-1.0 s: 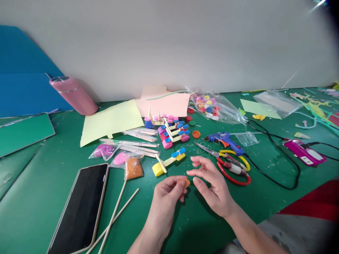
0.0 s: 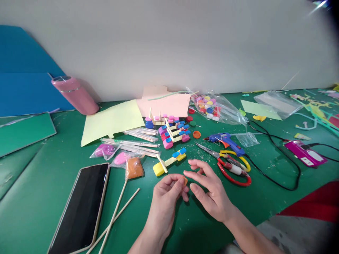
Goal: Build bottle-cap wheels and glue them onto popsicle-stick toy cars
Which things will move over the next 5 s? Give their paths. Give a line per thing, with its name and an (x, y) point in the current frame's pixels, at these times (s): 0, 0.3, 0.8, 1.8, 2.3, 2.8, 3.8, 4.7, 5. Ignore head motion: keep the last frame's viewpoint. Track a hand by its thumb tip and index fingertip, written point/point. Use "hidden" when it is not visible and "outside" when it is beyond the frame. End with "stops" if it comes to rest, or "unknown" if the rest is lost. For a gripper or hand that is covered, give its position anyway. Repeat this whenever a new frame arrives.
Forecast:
right hand: (193, 186)/(184, 175) (192, 188)/(183, 176) (194, 187)/(185, 176) (192, 188)/(183, 176) (194, 185)/(184, 175) (193, 179)/(187, 176) (194, 174)/(185, 173) (189, 177)/(184, 177) (189, 177)/(183, 174)

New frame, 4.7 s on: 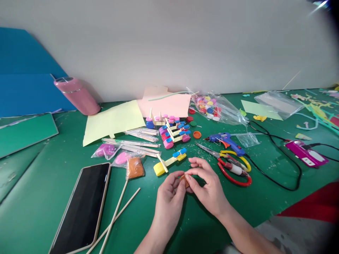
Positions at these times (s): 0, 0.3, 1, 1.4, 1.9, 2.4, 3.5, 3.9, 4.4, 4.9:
left hand: (188, 178)/(187, 174) (186, 178)/(189, 176) (188, 179)/(191, 173) (188, 179)/(191, 173) (184, 176)/(186, 177) (184, 178)/(188, 184) (181, 176)/(185, 177) (179, 177)/(183, 175) (184, 177)/(187, 183) (186, 179)/(189, 188)
right hand: (189, 177)/(185, 176) (189, 176)/(183, 174) (187, 176)/(182, 173) (188, 175)/(183, 174) (186, 186)/(183, 171) (188, 187)/(182, 176) (188, 189)/(181, 171) (185, 192)/(179, 170) (183, 191)/(178, 174) (185, 189)/(181, 176)

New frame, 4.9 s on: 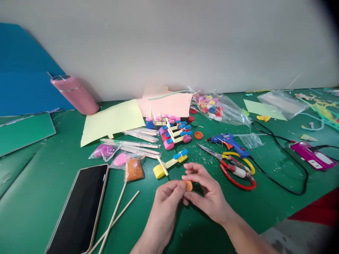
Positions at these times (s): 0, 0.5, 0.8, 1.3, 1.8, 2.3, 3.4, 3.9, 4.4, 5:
flat orange clay piece: (188, 186) (189, 187) (190, 188) (189, 188) (188, 186) (187, 184) (188, 184) (184, 185) (181, 188) (158, 193)
left hand: (187, 183)/(191, 192) (189, 185)/(192, 193) (190, 185)/(191, 196) (190, 185)/(192, 195) (187, 182)/(191, 186) (186, 182)/(189, 189) (187, 182)/(190, 188) (185, 185)/(186, 183) (176, 190)/(179, 184) (157, 200)/(156, 190)
right hand: (186, 193)/(182, 180) (187, 196)/(183, 182) (186, 200)/(182, 184) (186, 199)/(182, 183) (188, 196)/(184, 182) (188, 193)/(185, 177) (194, 185)/(189, 176) (189, 182)/(187, 183) (186, 182)/(188, 188) (176, 179)/(175, 186)

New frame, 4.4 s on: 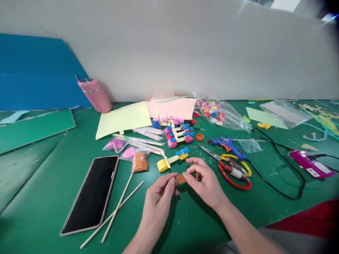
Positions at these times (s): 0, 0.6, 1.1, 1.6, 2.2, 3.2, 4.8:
flat orange clay piece: (181, 179) (160, 182) (157, 167) (159, 166) (157, 171) (156, 173) (173, 183)
blue hot glue gun: (228, 145) (228, 145) (228, 145) (228, 145) (228, 145) (241, 153) (224, 193)
left hand: (176, 179)/(179, 176) (160, 187)/(159, 179) (156, 171)/(157, 164) (157, 170)/(158, 165) (157, 171)/(156, 165) (156, 168)/(156, 162) (173, 181)/(171, 180)
right hand: (186, 174)/(187, 180) (177, 171)/(176, 178) (175, 164)/(172, 159) (171, 169)/(166, 159) (231, 150)/(233, 143) (245, 160)/(240, 159) (225, 215)/(220, 204)

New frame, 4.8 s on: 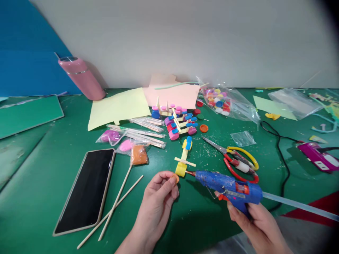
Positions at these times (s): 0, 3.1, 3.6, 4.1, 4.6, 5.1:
flat orange clay piece: (176, 179) (174, 184) (177, 184) (178, 180) (179, 175) (179, 173)
blue hot glue gun: (230, 189) hidden (236, 182) (252, 135) (242, 139) (242, 139)
left hand: (176, 177)/(174, 177) (175, 182)/(175, 181) (177, 183)/(176, 181) (177, 180)/(173, 180) (178, 173)/(174, 176) (179, 171)/(175, 175)

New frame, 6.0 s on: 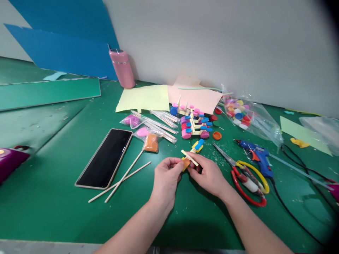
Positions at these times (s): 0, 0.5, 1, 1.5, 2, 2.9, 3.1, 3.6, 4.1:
left hand: (187, 161)/(182, 163) (187, 160)/(182, 163) (187, 160)/(183, 163) (184, 158)/(183, 161) (185, 170)/(180, 158) (184, 166)/(185, 161) (184, 166)/(187, 160) stops

